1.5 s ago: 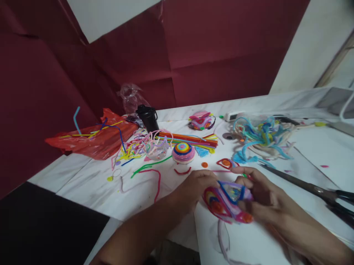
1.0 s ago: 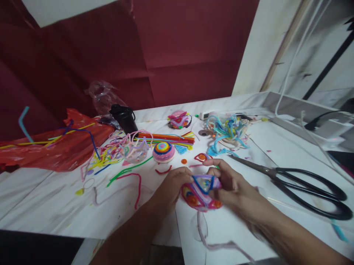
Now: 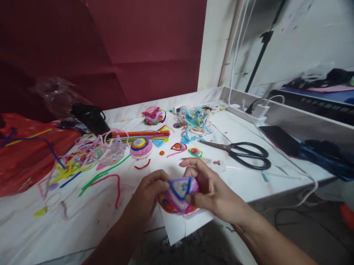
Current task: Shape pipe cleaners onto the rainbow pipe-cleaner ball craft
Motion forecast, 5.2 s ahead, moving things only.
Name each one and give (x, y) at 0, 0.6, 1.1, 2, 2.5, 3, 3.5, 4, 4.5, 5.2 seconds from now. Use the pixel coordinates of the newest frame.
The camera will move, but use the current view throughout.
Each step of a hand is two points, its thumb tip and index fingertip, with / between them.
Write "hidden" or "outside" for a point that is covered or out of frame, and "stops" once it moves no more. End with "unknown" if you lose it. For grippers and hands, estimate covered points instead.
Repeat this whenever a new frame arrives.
pink patterned pipe-cleaner ball with blue triangle: (179, 196) (166, 200) (146, 194) (141, 183) (140, 178) (140, 175) (137, 173) (146, 168) (154, 170) (157, 171)
white paper sheet: (185, 221) (185, 221) (184, 201) (170, 200) (169, 201) (164, 201) stops
left hand: (171, 185)/(169, 186) (152, 193)/(152, 193) (129, 189)/(129, 189) (127, 179)/(127, 177) (129, 172)/(126, 174) (130, 168)/(128, 169) (126, 168)/(124, 166) (138, 160)/(135, 160) (144, 160)/(143, 158) (146, 161)/(146, 161)
right hand: (186, 202)/(181, 167) (206, 203)/(201, 181) (210, 229)/(195, 220) (195, 214)/(184, 206) (171, 192)/(167, 195) (167, 190)/(164, 195) (181, 179)/(173, 183) (177, 169)/(172, 164) (159, 178)/(160, 156) (162, 178)/(163, 158)

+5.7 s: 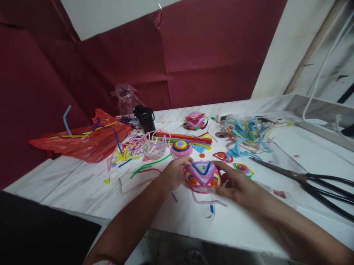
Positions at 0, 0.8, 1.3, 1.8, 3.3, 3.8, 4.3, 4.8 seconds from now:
pink patterned pipe-cleaner ball with blue triangle: (202, 177) (208, 175) (215, 156) (205, 145) (200, 134) (200, 141) (200, 143) (202, 141)
left hand: (192, 165)/(192, 162) (183, 159)/(182, 157) (189, 157)/(187, 160) (195, 164)/(192, 164) (191, 158)/(190, 162) (192, 162)/(190, 165) (186, 158)/(181, 165) (193, 162)/(191, 163)
right hand: (210, 185)/(207, 165) (216, 186)/(214, 166) (222, 165)/(221, 152) (205, 148)/(211, 144) (205, 141)/(205, 133) (204, 150)/(203, 137) (205, 151)/(206, 145) (207, 145)/(212, 142)

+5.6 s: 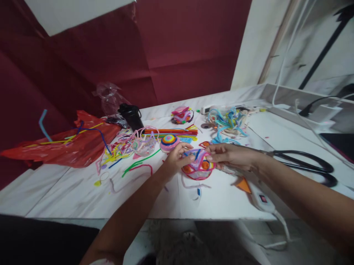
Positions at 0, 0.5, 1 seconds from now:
right hand: (205, 160)/(208, 159) (258, 151)/(252, 150) unknown

